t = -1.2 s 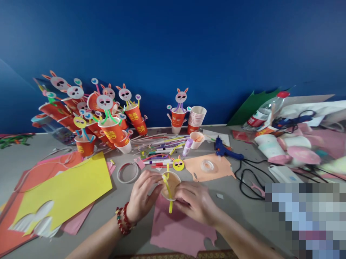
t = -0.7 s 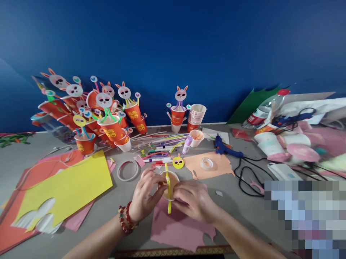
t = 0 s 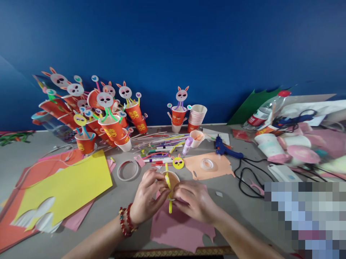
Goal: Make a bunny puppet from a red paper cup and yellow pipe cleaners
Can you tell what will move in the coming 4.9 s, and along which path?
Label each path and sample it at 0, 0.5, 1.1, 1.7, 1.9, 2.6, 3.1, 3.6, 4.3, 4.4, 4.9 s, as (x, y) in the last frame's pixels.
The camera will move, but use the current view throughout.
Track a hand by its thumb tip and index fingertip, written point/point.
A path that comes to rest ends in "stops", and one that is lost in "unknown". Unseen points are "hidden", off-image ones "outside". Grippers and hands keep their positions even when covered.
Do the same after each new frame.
red paper cup with yellow pipe cleaners: (170, 188) (170, 188) (171, 186) (169, 186) (168, 187) (168, 189) (167, 188) (170, 199) (171, 192) (172, 190) (171, 188)
left hand: (167, 188)/(169, 190) (166, 188)/(169, 190) (165, 190)/(171, 189) (167, 195)/(167, 176) (170, 198)/(168, 181) (169, 197)/(168, 189) (166, 196)/(166, 192) (157, 197)/(154, 193) (159, 189)/(161, 181) (160, 187)/(162, 176) (158, 183)/(162, 172)
right hand: (172, 199)/(177, 202) (172, 199)/(177, 202) (174, 195)/(179, 200) (179, 194)/(180, 193) (179, 197)/(180, 195) (177, 201)/(179, 199) (178, 202)/(174, 195) (177, 199)/(180, 178) (170, 203)/(178, 177) stops

